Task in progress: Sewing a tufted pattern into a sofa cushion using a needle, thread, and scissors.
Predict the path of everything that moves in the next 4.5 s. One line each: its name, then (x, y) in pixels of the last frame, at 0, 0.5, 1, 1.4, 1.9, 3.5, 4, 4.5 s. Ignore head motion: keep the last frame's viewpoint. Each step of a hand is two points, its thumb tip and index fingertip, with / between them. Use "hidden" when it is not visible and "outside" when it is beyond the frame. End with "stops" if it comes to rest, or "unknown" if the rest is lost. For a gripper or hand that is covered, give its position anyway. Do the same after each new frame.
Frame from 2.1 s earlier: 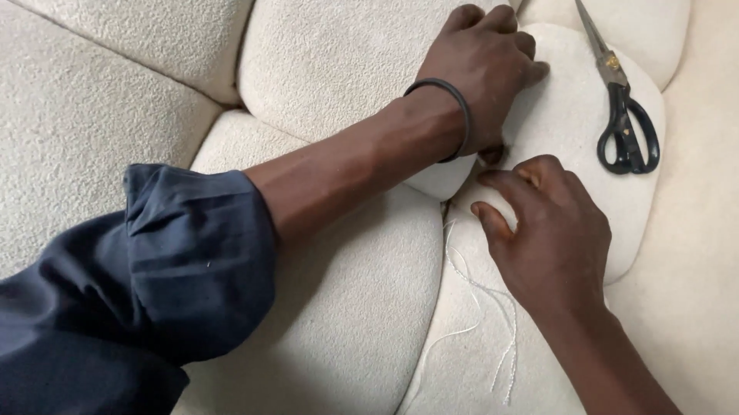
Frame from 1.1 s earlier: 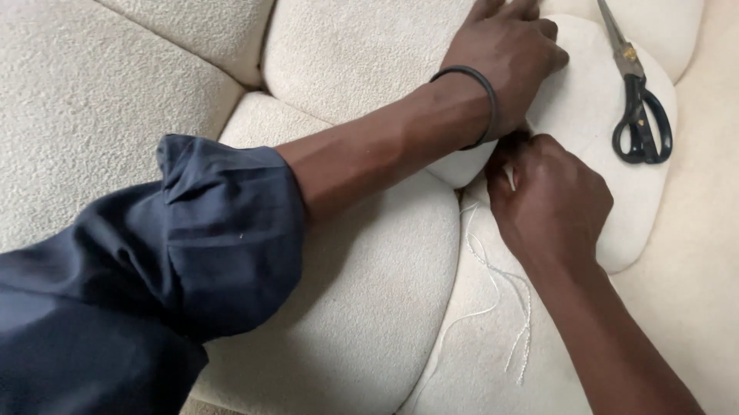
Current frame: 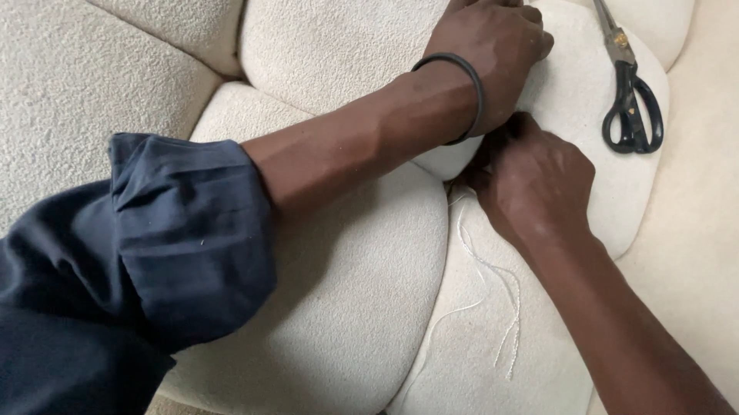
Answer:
white thread: (483, 267) (483, 267) (483, 267) (483, 267) (503, 260) hidden outside (600, 215)
left hand: (502, 78)/(519, 75) (513, 119)/(522, 70) (496, 101)/(518, 73) (498, 93)/(520, 69) (510, 110)/(538, 68) (608, 156)/(565, 164) (610, 143)/(575, 168) (626, 100)/(577, 129)
right hand: (460, 171)/(502, 147) (493, 172)/(509, 161) (497, 162)/(500, 161) (479, 168)/(496, 159) (539, 131)/(558, 138) unknown

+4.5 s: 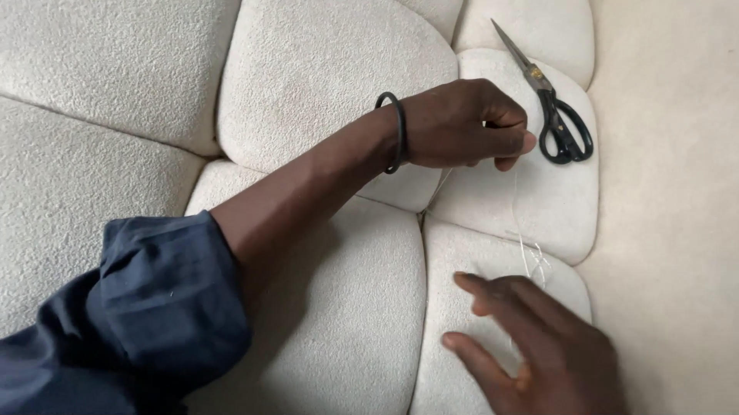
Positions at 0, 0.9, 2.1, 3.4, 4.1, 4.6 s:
white thread: (525, 244) (512, 223) (542, 297) (566, 268) (565, 261) (544, 267)
curved metal needle: hidden hidden hidden (617, 170) (589, 178) (593, 180)
left hand: (531, 142)/(500, 170) (517, 140)/(494, 167) (565, 217)/(530, 227) (586, 215)/(577, 210) (572, 224)/(560, 228) (570, 184)/(547, 195)

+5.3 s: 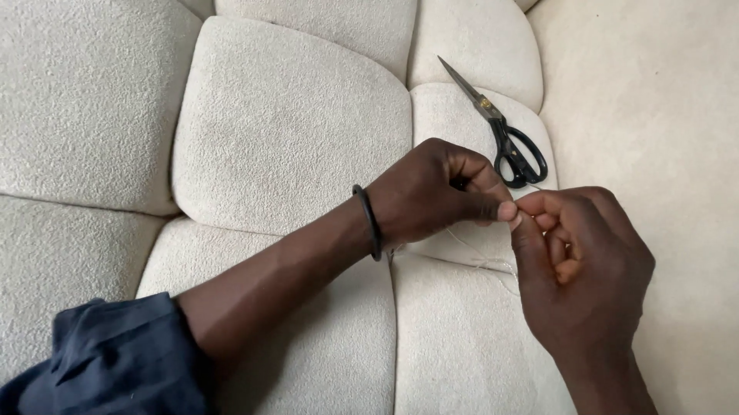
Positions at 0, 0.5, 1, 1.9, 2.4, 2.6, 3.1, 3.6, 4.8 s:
white thread: (487, 256) (499, 263) (499, 200) (504, 259) (515, 261) (515, 263) (516, 267) (504, 270) (495, 265)
curved metal needle: (538, 188) (552, 190) (546, 180) (534, 161) (544, 156) (523, 170) (524, 170) hidden (564, 166)
left hand: (513, 212)/(503, 210) (495, 205)/(495, 208) (500, 183)/(511, 179) (513, 203)/(492, 202) (511, 215)/(507, 220) (506, 206)/(501, 216) (512, 204)/(507, 214) (525, 185)/(512, 190) (508, 180)/(462, 186)
right hand: (517, 208)/(521, 212) (553, 214)/(551, 218) (509, 219)/(504, 221) (536, 191)/(526, 195) (554, 184)/(538, 182) (523, 208)/(515, 185) (524, 192)/(517, 193) (532, 184)/(525, 199) (556, 192)/(552, 197)

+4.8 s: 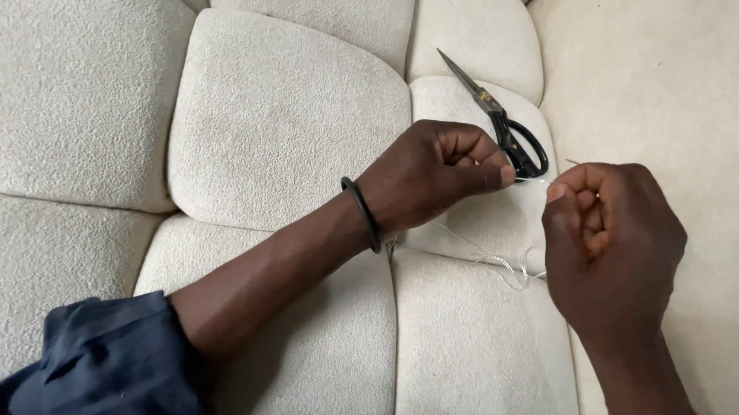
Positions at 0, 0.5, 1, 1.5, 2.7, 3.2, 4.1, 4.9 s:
black-handled scissors: (498, 114) (498, 114) (498, 114) (498, 114) (555, 267) (547, 268) (559, 272) (533, 287)
white thread: (502, 263) (498, 261) (499, 259) (507, 263) (498, 279) stops
curved metal needle: (574, 163) (563, 168) (552, 174) hidden (593, 317) (585, 320) (594, 324) (509, 317)
left hand: (516, 176)/(469, 182) (495, 187)/(485, 200) (497, 197)/(506, 198) (474, 149)/(468, 164) (489, 148)/(476, 160) (492, 159)/(477, 169) (494, 172)/(483, 182) (492, 170)/(481, 179)
right hand: (565, 189)/(562, 194) (544, 195)/(533, 197) (547, 211)/(540, 209) (536, 172)/(542, 156) (521, 336)/(544, 325) (514, 333)/(534, 329) (523, 338)/(558, 351) (543, 352)/(530, 361)

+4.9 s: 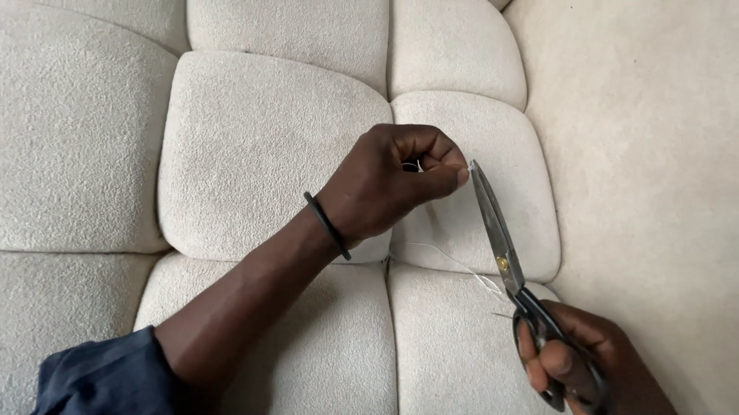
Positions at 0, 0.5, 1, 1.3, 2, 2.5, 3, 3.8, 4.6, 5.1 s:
black-handled scissors: (514, 286) (528, 286) (525, 292) (539, 273) (574, 227) (495, 108) (487, 120) (484, 130) (490, 101) (490, 101)
white thread: (483, 280) (487, 278) (485, 279) (488, 282) (509, 305) (509, 270) (497, 273) (495, 273) (415, 235) (501, 131)
curved metal needle: (505, 316) (510, 318) (515, 321) (522, 278) (539, 177) (551, 104) hidden hidden (480, 173) (472, 187)
left hand: (466, 173)/(455, 184) (465, 174)/(448, 185) (471, 170)/(458, 179) (473, 173)/(462, 182) (445, 173)/(435, 180) (434, 262)/(433, 264) (440, 245)/(443, 226) (446, 203)/(466, 179) (427, 188)/(423, 189) (416, 202)/(424, 204)
right hand: (539, 349)/(529, 359) (524, 361)/(544, 368) (539, 376)/(542, 381) unknown

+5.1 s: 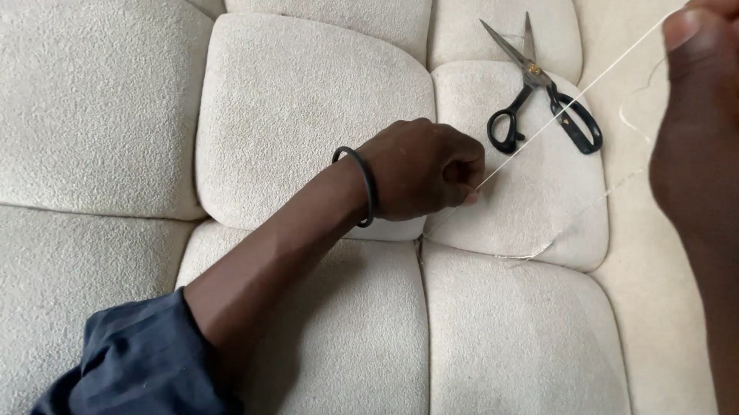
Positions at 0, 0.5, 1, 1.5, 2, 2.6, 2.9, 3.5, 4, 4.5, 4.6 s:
white thread: (560, 113) (566, 61) (525, 167) (527, 186) (524, 168) (532, 180) (534, 164) (533, 152) (532, 157) stops
curved metal needle: (522, 173) (513, 188) (504, 204) (462, 243) (426, 220) (439, 237) (434, 225) (448, 231) (434, 233) (432, 227) hidden
left hand: (457, 188)/(466, 191) (443, 112)/(447, 116) (439, 108)/(445, 114) (452, 123)/(447, 108) (427, 128)/(410, 86) (432, 321)/(378, 272) (414, 221)/(362, 177) (412, 225)/(370, 127) stops

